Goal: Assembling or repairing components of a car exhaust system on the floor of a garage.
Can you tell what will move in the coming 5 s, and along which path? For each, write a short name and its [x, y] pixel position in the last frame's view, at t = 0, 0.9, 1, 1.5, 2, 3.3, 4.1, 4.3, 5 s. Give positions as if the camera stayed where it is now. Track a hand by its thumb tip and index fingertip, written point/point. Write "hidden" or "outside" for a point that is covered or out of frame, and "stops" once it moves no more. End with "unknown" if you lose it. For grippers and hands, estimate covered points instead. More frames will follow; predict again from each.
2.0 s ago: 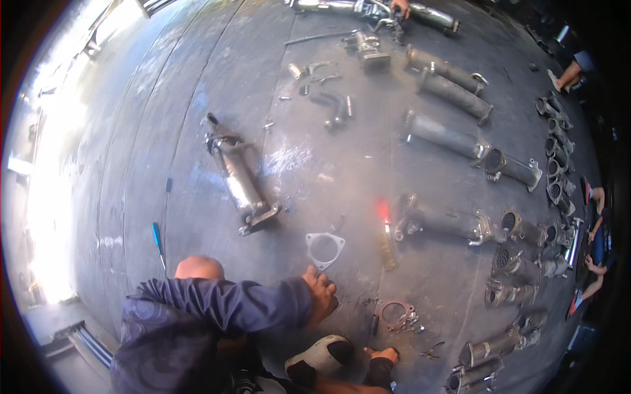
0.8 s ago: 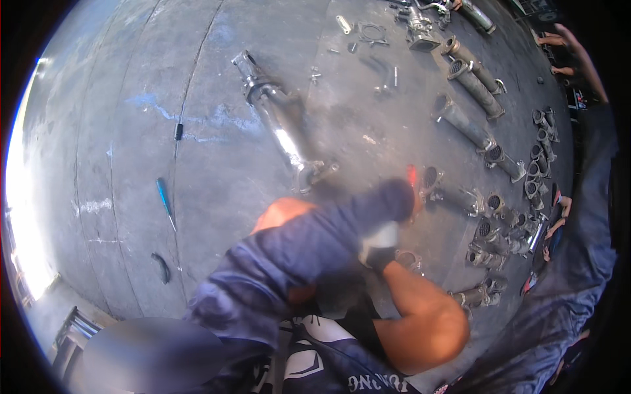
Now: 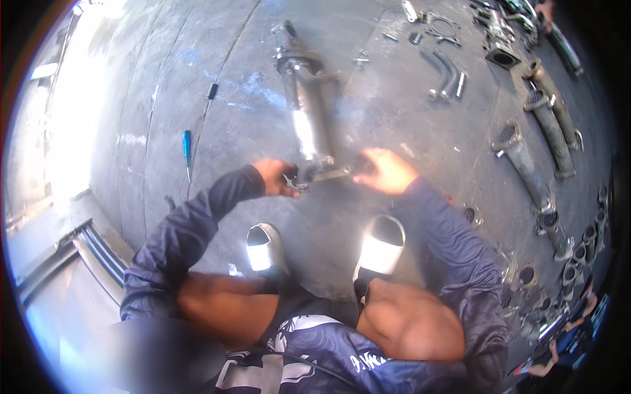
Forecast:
shiny steel exhaust pipe with flange: [308, 113] [319, 101] [320, 100] [320, 100] [323, 102] [320, 103] [330, 103] [321, 103] [303, 94]
small metal hose clamp: hidden hidden hidden hidden [354, 162] [440, 139] stops
left hand: [296, 198]/[295, 176] [335, 169]/[328, 158] [339, 166]/[333, 155] [340, 163]/[337, 153] [344, 170]/[340, 159] [338, 161]/[336, 157] [362, 149]/[331, 128] [355, 143]/[328, 129] [175, 151]/[171, 144]
right hand: [358, 178]/[361, 154] [376, 133]/[381, 122] [378, 126]/[384, 116] [381, 124]/[388, 111] [354, 171]/[363, 148] [429, 140]/[442, 130] [436, 187]/[441, 167] [439, 238]/[449, 224] [426, 258]/[431, 248]

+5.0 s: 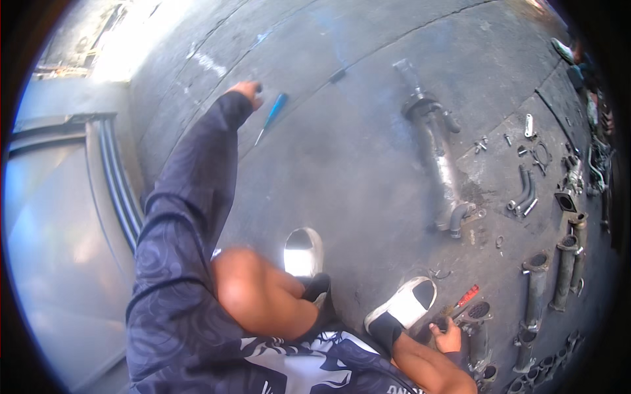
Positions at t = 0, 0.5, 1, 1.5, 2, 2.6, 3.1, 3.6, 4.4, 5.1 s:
blue-handled screwdriver: [272, 116] [280, 113] [306, 111] [530, 201] [508, 192] [506, 194] [506, 192] [508, 185] [503, 191] [501, 220]
left hand: [265, 104]/[263, 95] [281, 120]/[275, 113] [311, 118]/[310, 109] [519, 227]/[534, 200] [497, 210]/[504, 194] [497, 211]/[502, 197] [498, 211]/[503, 195] [492, 209]/[492, 185] [452, 236]/[436, 204] [457, 234]/[445, 217]
right hand: [436, 327]/[442, 321] [443, 342]/[453, 335] [459, 322]/[470, 311] [544, 216]/[559, 196] [526, 191]/[534, 185] [525, 191]/[531, 185] [526, 191]/[533, 184] [528, 174]/[533, 171] [511, 157]/[516, 166] [526, 219]/[531, 224]

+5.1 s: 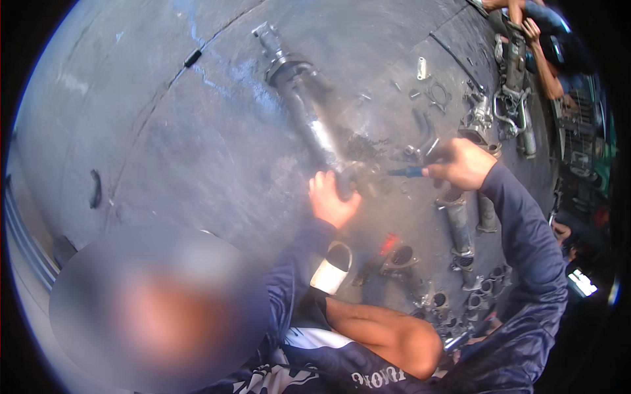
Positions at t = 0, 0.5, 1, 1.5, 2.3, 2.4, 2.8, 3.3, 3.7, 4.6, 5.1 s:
shiny steel exhaust pipe with flange: [312, 118] [307, 114] [309, 113] [303, 114] [307, 117] [309, 118] [306, 120] [302, 122] [340, 142] [368, 160] [368, 160]
blue-handled screwdriver: [399, 172] [404, 175] [406, 184] [401, 188] [410, 183] [410, 179] [408, 179] [405, 179] [389, 165] [401, 156] [407, 157]
left hand: [353, 193]/[336, 178] [363, 198]/[349, 181] [362, 196]/[348, 178] [360, 181]/[346, 176] [361, 177]/[345, 170] [361, 177]/[346, 169] [361, 177]/[345, 169] [354, 173]/[340, 164] [374, 166]/[378, 155] [379, 168]/[379, 154] [381, 168]/[381, 153]
right hand: [429, 172]/[436, 173] [431, 179]/[418, 167] [433, 199]/[424, 180] [430, 207]/[428, 191] [437, 206]/[429, 188] [443, 199]/[425, 180] [430, 181]/[442, 187] [434, 187]/[436, 171] [417, 164]/[421, 154] [422, 138]/[434, 149] [429, 145]/[439, 150]

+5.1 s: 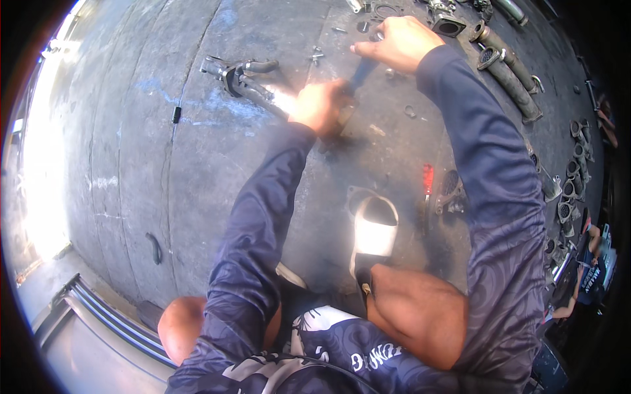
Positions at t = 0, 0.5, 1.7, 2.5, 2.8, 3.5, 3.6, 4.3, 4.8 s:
blue-handled screwdriver: [360, 76] [355, 74] [368, 70] [364, 69] [363, 71] [370, 78] [364, 83] [367, 77] [373, 84]
left hand: [351, 103]/[344, 91] [349, 104]/[346, 92] [365, 86]/[361, 71] [357, 90]/[351, 73] [353, 93]/[358, 78] [367, 95]/[360, 80] [368, 97]/[359, 80] [374, 95]/[362, 81] [379, 102]/[370, 82]
right hand: [351, 47]/[380, 47] [357, 62]/[364, 38] [377, 60]/[379, 47] [340, 45]/[386, 61] [350, 57]/[381, 57] [364, 65]/[386, 58] [365, 72]/[386, 61] [370, 75]/[382, 66] [387, 88]/[385, 81]

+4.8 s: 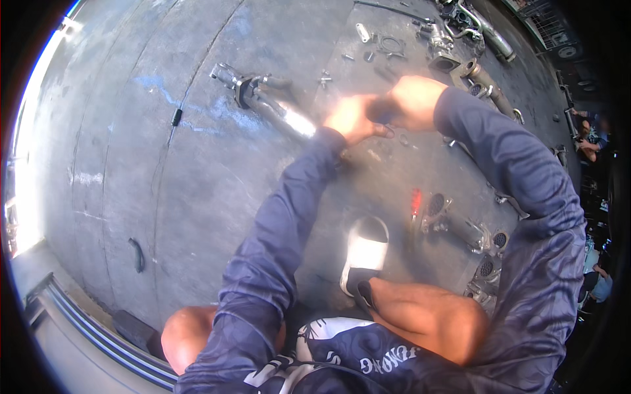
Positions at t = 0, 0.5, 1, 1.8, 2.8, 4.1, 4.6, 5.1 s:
blue-handled screwdriver: [381, 114] [375, 119] [377, 128] [372, 130] [374, 130] [367, 127] [375, 113] [374, 105]
left hand: [384, 131]/[376, 112] [372, 134]/[360, 110] [340, 153]/[324, 148] [345, 153]/[329, 146] [345, 155]/[332, 145] [344, 150]/[330, 137] [372, 126]/[368, 108] [380, 124]/[373, 93]
right hand: [394, 119]/[392, 113] [393, 117]/[389, 110] [401, 126]/[403, 123] [411, 125]/[394, 112] [403, 123]/[400, 118] [401, 116]/[391, 109] [380, 95]/[412, 95] [383, 105]/[395, 97]

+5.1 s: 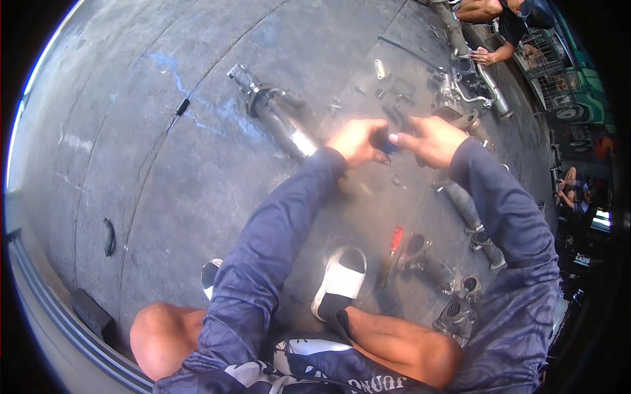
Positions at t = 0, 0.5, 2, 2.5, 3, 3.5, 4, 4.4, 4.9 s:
blue-handled screwdriver: [387, 143] [397, 148] [388, 148] [389, 150] [391, 151] [387, 153] [393, 147] [391, 149] [388, 156]
left hand: [388, 162]/[388, 131] [393, 162]/[396, 144] [380, 161]/[381, 144] [384, 160]/[380, 143] [381, 166]/[384, 151] [377, 165]/[379, 148] [389, 161]/[388, 141] [360, 150]/[366, 143] [339, 179]/[323, 165]
right hand: [398, 145]/[408, 140] [418, 150]/[419, 139] [404, 132]/[418, 132] [406, 138]/[416, 133] [406, 151]/[410, 137] [402, 142]/[414, 137] [401, 121]/[417, 137] [410, 119]/[421, 139] [411, 137]/[415, 147]

